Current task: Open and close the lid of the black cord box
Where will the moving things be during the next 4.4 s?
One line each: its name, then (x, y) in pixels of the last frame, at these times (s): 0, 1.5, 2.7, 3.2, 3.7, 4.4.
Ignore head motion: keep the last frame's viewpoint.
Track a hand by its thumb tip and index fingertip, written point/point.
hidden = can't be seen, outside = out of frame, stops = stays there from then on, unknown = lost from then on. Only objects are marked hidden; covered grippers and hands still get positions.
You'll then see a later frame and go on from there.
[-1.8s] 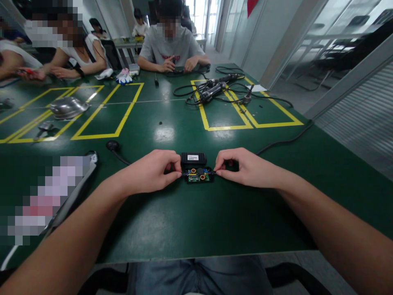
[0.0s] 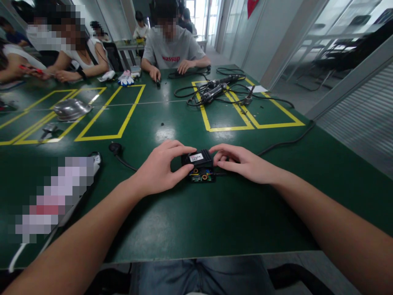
black box lid with white label: (196, 160) (199, 169) (188, 155) (188, 155) (188, 156) (199, 170)
left hand: (191, 165)/(196, 154) (194, 175)/(198, 159) (187, 171)/(187, 173) (185, 172)/(183, 176) (182, 161)/(186, 147) (192, 177)/(201, 165)
right hand: (214, 164)/(206, 156) (216, 157)/(214, 161) (213, 170)/(214, 173) (213, 170)/(216, 174) (213, 169)/(212, 169) (211, 178)/(207, 167)

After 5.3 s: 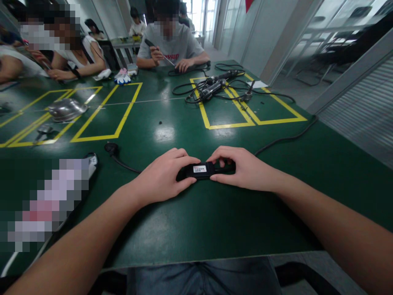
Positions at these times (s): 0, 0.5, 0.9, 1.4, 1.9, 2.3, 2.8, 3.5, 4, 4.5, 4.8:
black box lid with white label: (200, 170) (190, 153) (189, 156) (189, 156) (189, 156) (188, 156) (200, 166) (201, 172) (187, 156) stops
left hand: (193, 179)/(200, 166) (185, 162)/(185, 154) (185, 165)/(184, 163) (185, 174)/(184, 177) (181, 174)/(181, 179) (182, 161)/(187, 156) (194, 173)/(199, 159) (194, 180)/(202, 167) (183, 163)/(185, 154) (187, 175)/(184, 176) (188, 173)/(186, 177)
right hand: (210, 177)/(207, 168) (212, 173)/(213, 166) (212, 173)/(214, 172) (213, 172)/(213, 173) (213, 170)/(215, 174) (214, 170)/(215, 173) (218, 161)/(211, 159) (212, 166)/(209, 169) (215, 166)/(216, 167) (214, 173)/(215, 174) (214, 172)/(215, 174)

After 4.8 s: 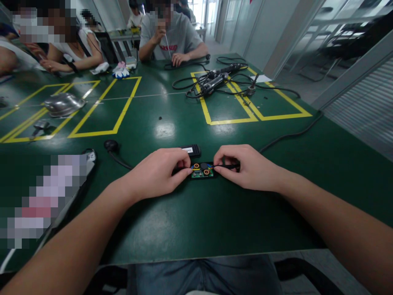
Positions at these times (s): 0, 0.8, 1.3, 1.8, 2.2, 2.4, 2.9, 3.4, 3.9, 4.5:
black box lid with white label: (188, 152) (188, 152) (193, 152) (202, 169) (202, 170) (202, 170) (202, 170) (188, 151) stops
left hand: (188, 170)/(186, 174) (184, 158)/(184, 158) (190, 161)/(193, 147) (197, 178)/(205, 164) (196, 179)/(205, 164) (195, 179)/(204, 164) (197, 179)/(204, 165) (184, 158)/(185, 150) (189, 177)/(185, 175) (187, 172)/(186, 178)
right hand: (216, 168)/(216, 170) (216, 167)/(217, 171) (220, 164)/(212, 154) (212, 161)/(209, 164) (212, 163)/(211, 166) (212, 164)/(211, 166) (211, 164)/(210, 167) (214, 162)/(218, 166) (214, 171)/(216, 172) (217, 168)/(218, 173)

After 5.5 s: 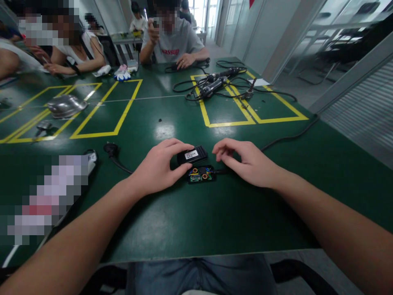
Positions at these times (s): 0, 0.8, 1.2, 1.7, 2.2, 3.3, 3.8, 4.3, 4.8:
black box lid with white label: (192, 156) (201, 173) (202, 173) (196, 161) (187, 154) (187, 154) (187, 154) (201, 171) (201, 171)
left hand: (189, 164)/(194, 151) (196, 183)/(206, 167) (196, 183)/(206, 168) (194, 168)/(198, 155) (186, 164)/(185, 162) (186, 169)/(183, 173) (183, 159)/(188, 150) (196, 179)/(204, 168) (196, 179)/(205, 167)
right hand: (221, 158)/(213, 157) (211, 166)/(210, 169) (210, 167)/(210, 169) (213, 160)/(213, 163) (212, 170)/(213, 170) (213, 169)/(215, 173) (213, 172)/(210, 175) (213, 161)/(210, 162) (210, 165)/(210, 167)

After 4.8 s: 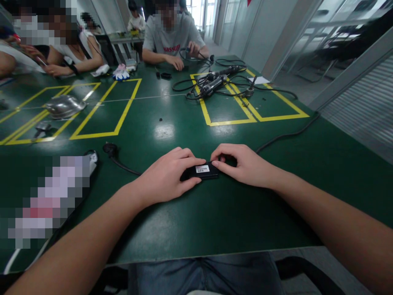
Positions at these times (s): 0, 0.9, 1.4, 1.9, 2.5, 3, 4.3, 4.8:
black box lid with white label: (203, 170) (189, 156) (189, 156) (189, 156) (189, 156) (189, 156) (201, 166) (187, 151)
left hand: (197, 179)/(206, 166) (189, 175)/(190, 177) (193, 175)/(191, 176) (195, 177)/(195, 175) (188, 174)/(189, 174) (186, 174)/(184, 175) (197, 171)/(203, 158) (188, 163)/(186, 160)
right hand: (211, 164)/(211, 166) (217, 174)/(218, 177) unknown

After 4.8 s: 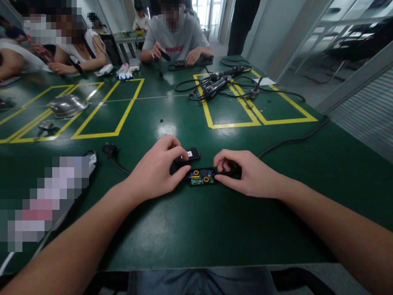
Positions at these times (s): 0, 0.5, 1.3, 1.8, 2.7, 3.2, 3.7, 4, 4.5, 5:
black box lid with white label: (187, 155) (188, 155) (188, 155) (188, 156) (203, 177) stops
left hand: (188, 167)/(186, 163) (187, 177)/(185, 181) (185, 177)/(185, 184) (185, 165)/(191, 154) (196, 187)/(207, 172) (196, 186)/(206, 172) (196, 186)/(199, 175) stops
right hand: (216, 177)/(216, 173) (216, 175)/(217, 178) (217, 174)/(222, 179) (220, 175)/(218, 175) (215, 184)/(210, 173) stops

